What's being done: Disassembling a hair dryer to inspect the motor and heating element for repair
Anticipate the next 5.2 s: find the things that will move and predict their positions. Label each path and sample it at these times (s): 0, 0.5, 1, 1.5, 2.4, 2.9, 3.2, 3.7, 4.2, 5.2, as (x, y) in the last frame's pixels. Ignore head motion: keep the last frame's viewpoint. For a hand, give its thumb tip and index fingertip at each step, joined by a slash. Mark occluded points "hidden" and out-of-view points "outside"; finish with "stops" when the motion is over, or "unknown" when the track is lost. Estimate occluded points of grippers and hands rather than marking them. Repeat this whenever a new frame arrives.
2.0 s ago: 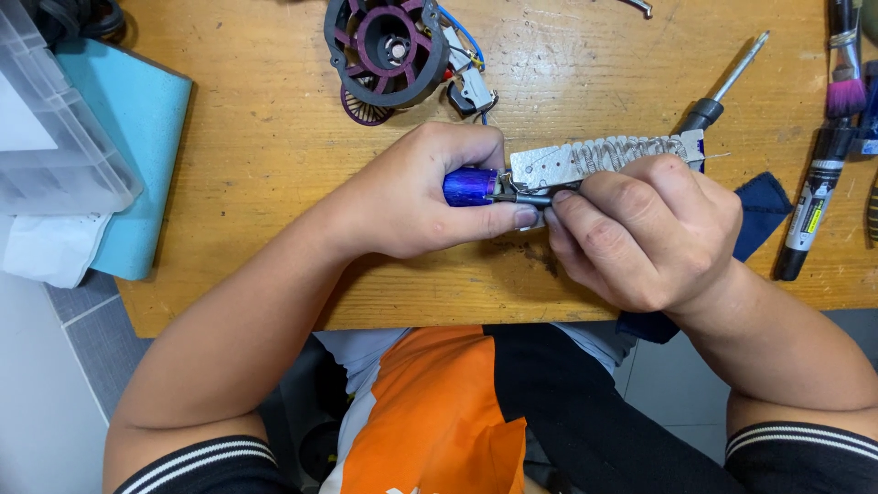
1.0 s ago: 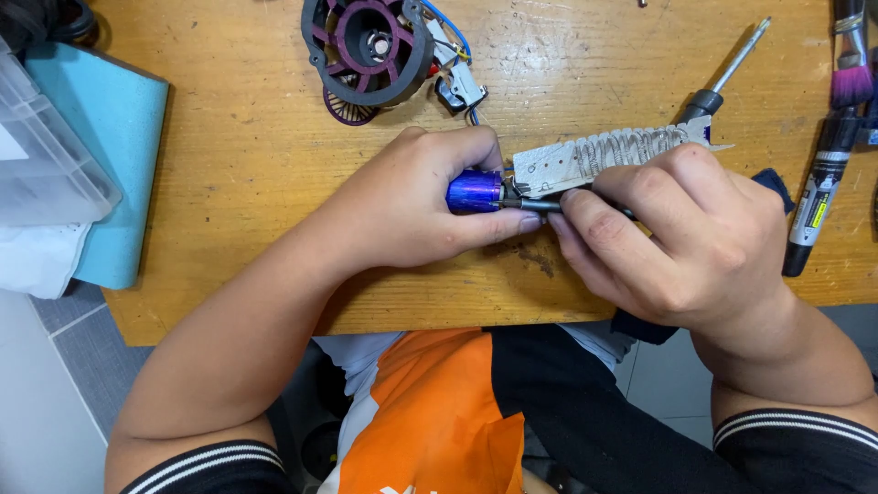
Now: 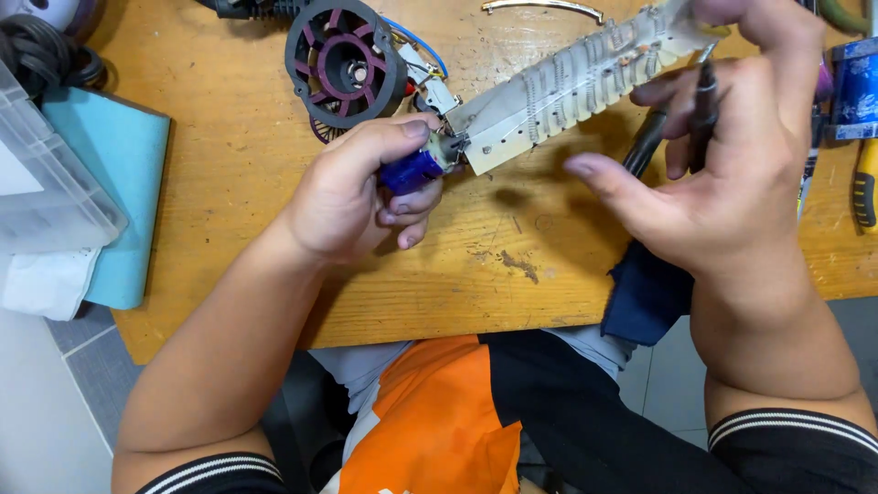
heating element with blue motor: (549, 99) (569, 89) (560, 85) (566, 87) (542, 73) (499, 63) (494, 62) (557, 44) (562, 67) (598, 99)
grey precision screwdriver: (704, 110) (744, 110) (742, 84) (748, 98) (590, 171) (552, 165) (660, 242) (648, 192) (634, 177) (626, 182)
left hand: (419, 131)/(423, 165) (439, 127)/(460, 180) (424, 110)/(476, 173) (444, 128)/(460, 180) (451, 145)/(463, 165) (473, 187)/(489, 159) (469, 178)/(482, 158) (462, 134)/(491, 163) (460, 141)/(496, 173) (488, 213)/(462, 201)
right hand: (577, 149)/(677, 119) (642, 89)/(710, 117) (638, 51)/(691, 91) (645, 77)/(716, 112) (557, 195)/(595, 179) (594, 198)/(572, 174) (651, 271)/(636, 240) (633, 209)/(588, 184) (614, 193)/(579, 164) (574, 200)/(581, 169)

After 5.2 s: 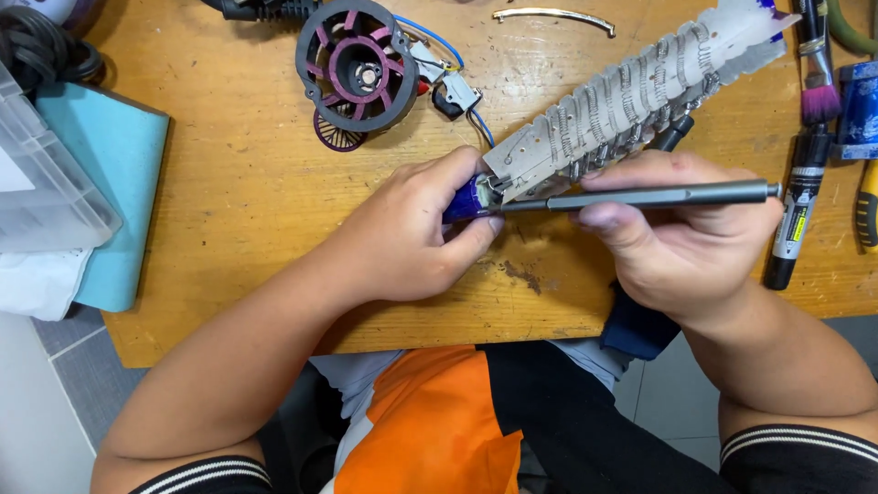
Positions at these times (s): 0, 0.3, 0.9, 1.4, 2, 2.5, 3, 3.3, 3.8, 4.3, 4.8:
heating element with blue motor: (610, 113) (601, 104) (573, 136) (566, 168) (566, 169) (560, 188) (565, 193) stops
grey precision screwdriver: (638, 198) (646, 179) (610, 175) (545, 215) (549, 216) (543, 228) (545, 237) stops
left hand: (495, 223)/(469, 210) (508, 222)/(477, 208) (493, 227)/(471, 209) (481, 237)/(463, 188) (512, 251)/(460, 198) (530, 273)/(435, 214) (528, 267)/(451, 213) (530, 269)/(458, 214) (526, 260)/(458, 216) (522, 261)/(464, 215) (519, 261)/(468, 217)
right hand: (585, 214)/(592, 182) (576, 199)/(607, 165) (615, 171)/(642, 147) (568, 205)/(579, 201) (545, 221)/(574, 206) (539, 243)/(567, 220) (547, 251)/(564, 224) stops

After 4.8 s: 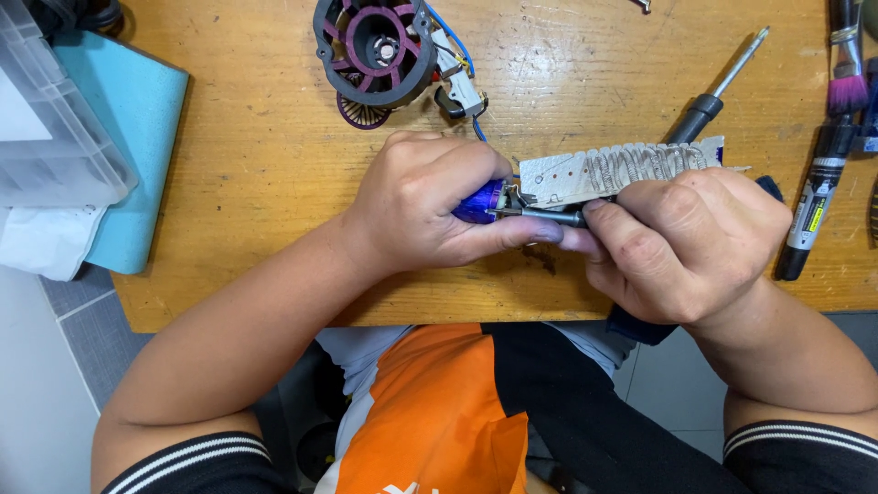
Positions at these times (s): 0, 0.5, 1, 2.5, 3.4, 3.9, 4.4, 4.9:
heating element with blue motor: (599, 172) (580, 136) (633, 90) (612, 87) (628, 54) (631, 68) (633, 49) (575, 83)
grey precision screwdriver: (571, 217) (669, 163) outside (842, 53) outside outside outside (757, 82)
left hand: (546, 233)/(494, 188) (495, 163)/(470, 149) (477, 129)/(487, 152) (498, 134)/(483, 134) (481, 82)/(470, 125) (486, 99)/(472, 134) (493, 102)/(498, 112) (492, 171)/(459, 126)
right hand: (576, 229)/(595, 205) (647, 181)/(681, 146) (783, 59)/(860, 62) (735, 38)/(790, 67) (795, 20)/(854, 51) (769, 40)/(815, 70) (804, 22)/(839, 25) (721, 109)/(760, 129)

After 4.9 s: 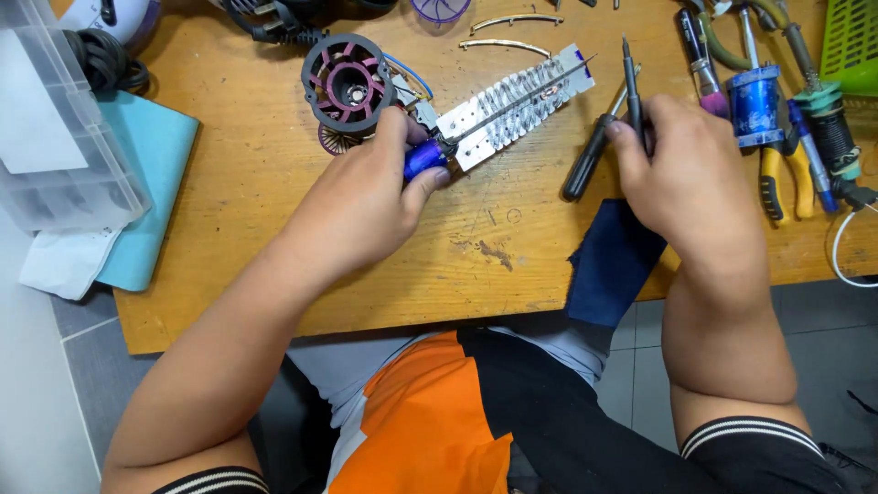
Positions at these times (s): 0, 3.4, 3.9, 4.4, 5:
heating element with blue motor: (503, 114) (465, 115) (465, 115) (465, 115) (468, 104)
grey precision screwdriver: (634, 103) (620, 146) stops
left hand: (445, 179)/(417, 149) (125, 232)/(122, 226) unknown

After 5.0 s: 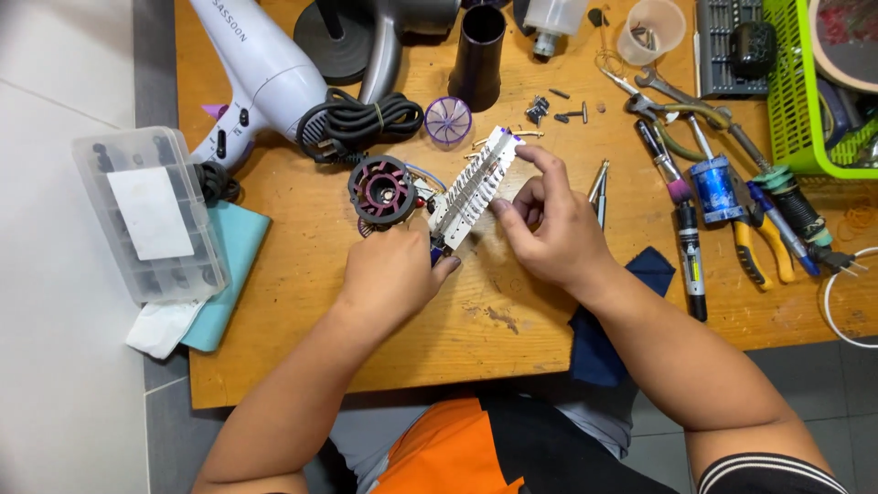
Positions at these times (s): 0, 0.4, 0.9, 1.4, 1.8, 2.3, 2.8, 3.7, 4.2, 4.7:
heating element with blue motor: (469, 196) (468, 185) (448, 187) (441, 171) (441, 171) (458, 181) (434, 149) (523, 295) (498, 289) (496, 295)
round black and purple motor housing: (383, 189) (383, 189) (386, 188) (402, 179) (467, 221) (555, 183) (519, 207) (507, 213) (518, 201) (517, 200)
switch assembly with wires: (427, 196) (427, 196) (427, 196) (427, 196) (427, 196) (427, 196) (427, 196) (427, 196) (427, 196) (435, 213)
left hand: (454, 263)/(415, 244) (437, 244)/(416, 241) (411, 221)/(383, 155) (438, 210)/(395, 144) (491, 272)/(445, 186) (473, 256)/(422, 248) (425, 232)/(427, 202) (453, 285)/(454, 259) (441, 282)/(437, 238) (420, 211)/(442, 194)
right hand: (502, 206)/(520, 152) (493, 222)/(498, 166) (482, 225)/(473, 205) (501, 216)/(508, 176) (492, 234)/(484, 181) (585, 162)/(560, 143) (543, 191)/(526, 166) (511, 203)/(503, 179) (505, 226)/(502, 173) (636, 168)/(630, 158)

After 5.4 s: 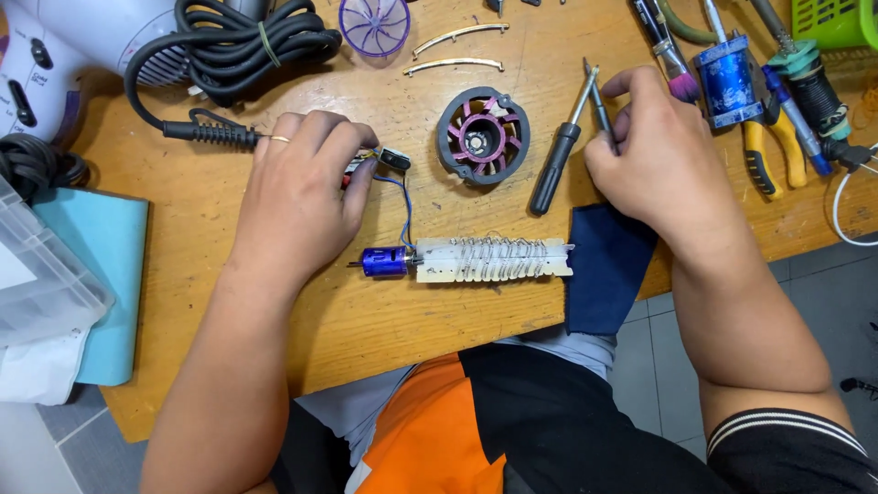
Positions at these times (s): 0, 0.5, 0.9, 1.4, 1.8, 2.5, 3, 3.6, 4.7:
grey precision screwdriver: (605, 123) (631, 114) (511, 133) (489, 172) (472, 195) (479, 188) (479, 216) (482, 180) (485, 155)
switch assembly with wires: (377, 159) (376, 160) (388, 170) (403, 168) (400, 168) (404, 169) (402, 165) (392, 161) (403, 166)
left hand: (367, 163)/(367, 142) (391, 173)/(388, 146) (393, 181)/(396, 158) (401, 181)/(407, 163) (402, 174)/(406, 163) (414, 181)/(408, 177) (402, 172)/(406, 174) (397, 175)/(392, 158) (408, 178)/(408, 159)
right hand: (607, 134)/(611, 93) (658, 84)/(612, 64) (504, 146)/(484, 124) (464, 207)/(450, 182) (449, 211)/(441, 188) (451, 202)/(443, 183) (446, 210)/(439, 191) (466, 196)/(456, 173) (453, 179)/(447, 166)

